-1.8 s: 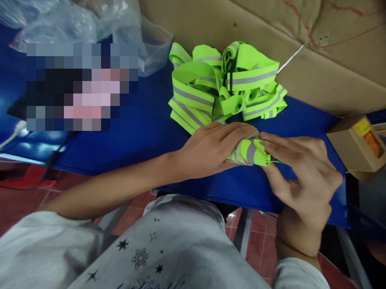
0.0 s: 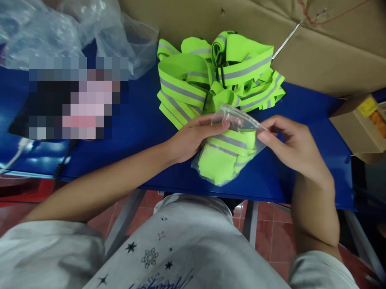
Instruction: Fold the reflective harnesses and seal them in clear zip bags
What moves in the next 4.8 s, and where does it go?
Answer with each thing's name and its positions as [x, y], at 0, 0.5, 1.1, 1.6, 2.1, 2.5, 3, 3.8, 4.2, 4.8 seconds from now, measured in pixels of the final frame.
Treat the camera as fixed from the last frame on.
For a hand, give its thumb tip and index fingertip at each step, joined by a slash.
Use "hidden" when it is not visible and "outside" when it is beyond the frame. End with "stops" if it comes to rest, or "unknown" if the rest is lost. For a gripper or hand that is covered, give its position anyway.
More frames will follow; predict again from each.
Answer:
folded neon green reflective harness: [226, 157] [221, 149] [220, 152] [221, 152] [225, 157] [228, 163] [229, 169] [225, 179] [219, 184] [215, 184]
clear zip bag: [229, 147] [224, 142] [223, 144] [224, 145] [228, 150] [230, 156] [230, 164] [233, 174] [227, 179] [222, 178]
left hand: [236, 123]/[242, 124] [227, 106]/[231, 116] [218, 102]/[229, 119] [220, 105]/[229, 115] [230, 114]/[236, 121] [235, 123]/[241, 126] [240, 134]/[248, 131] [240, 148]/[244, 154] [240, 157]/[237, 154] [242, 160]/[238, 158]
right hand: [255, 138]/[257, 130] [258, 128]/[257, 134] [259, 129]/[257, 132] [259, 129]/[259, 133] [254, 133]/[257, 137] [251, 136]/[255, 139] [247, 141]/[251, 143] [248, 151]/[246, 154] [244, 160]/[244, 160] [245, 151]/[243, 155]

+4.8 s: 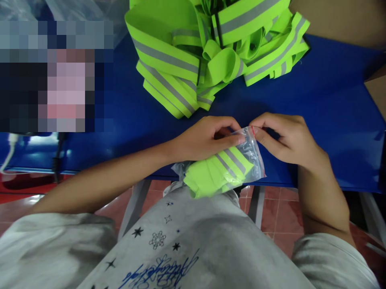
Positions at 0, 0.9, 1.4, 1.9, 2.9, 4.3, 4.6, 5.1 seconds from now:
folded neon green reflective harness: [217, 172] [213, 171] [212, 170] [213, 172] [213, 171] [214, 169] [215, 169] [219, 151]
clear zip bag: [224, 165] [221, 165] [220, 165] [219, 165] [219, 165] [218, 164] [219, 163] [223, 144]
left hand: [248, 143]/[243, 141] [246, 128]/[237, 130] [245, 127]/[239, 133] [242, 128]/[238, 131] [233, 131]/[234, 133] [232, 131]/[233, 129] [235, 129]/[233, 128] [232, 103]/[231, 112]
right hand: [252, 132]/[249, 137] [239, 140]/[243, 137] [235, 142]/[243, 141] [236, 142]/[240, 138] [236, 135]/[238, 136] [237, 134]/[237, 133] [236, 133]/[237, 133] [246, 126]/[248, 132]

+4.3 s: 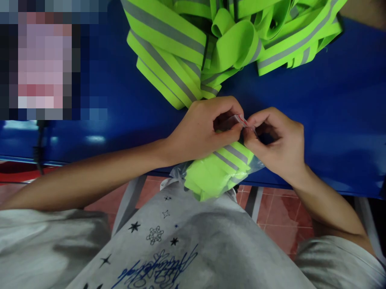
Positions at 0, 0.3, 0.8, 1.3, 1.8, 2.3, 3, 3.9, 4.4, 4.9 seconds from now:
folded neon green reflective harness: [217, 171] [218, 170] [225, 152] [352, 62] [366, 63] [361, 59] outside stops
clear zip bag: [222, 164] [222, 163] [228, 144] [371, 52] outside [372, 63] outside stops
neon green reflective harness with black buckle: [169, 47] [169, 47] [169, 47] [169, 47] [177, 46] [180, 40] [192, 117] [264, 111] [230, 107] [223, 112]
left hand: [240, 128]/[241, 126] [243, 126]/[241, 125] [246, 95]/[242, 106] [239, 97]/[250, 77] [214, 103]/[215, 22] [219, 88]/[219, 24] unknown
right hand: [244, 132]/[245, 130] [244, 131]/[245, 130] [257, 124]/[258, 130] outside [349, 67]/[381, 41] [334, 76]/[375, 46] [207, 130]/[227, 55] outside [261, 121]/[252, 100] [256, 120]/[250, 103]

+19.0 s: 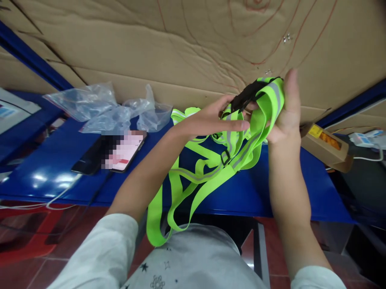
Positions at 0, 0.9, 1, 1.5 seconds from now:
neon green reflective harness with black buckle: [218, 161] [218, 156] [218, 155] [218, 152]
left hand: [250, 125]/[247, 104] [243, 129]/[250, 109] [242, 123]/[249, 109] [247, 119]/[251, 109]

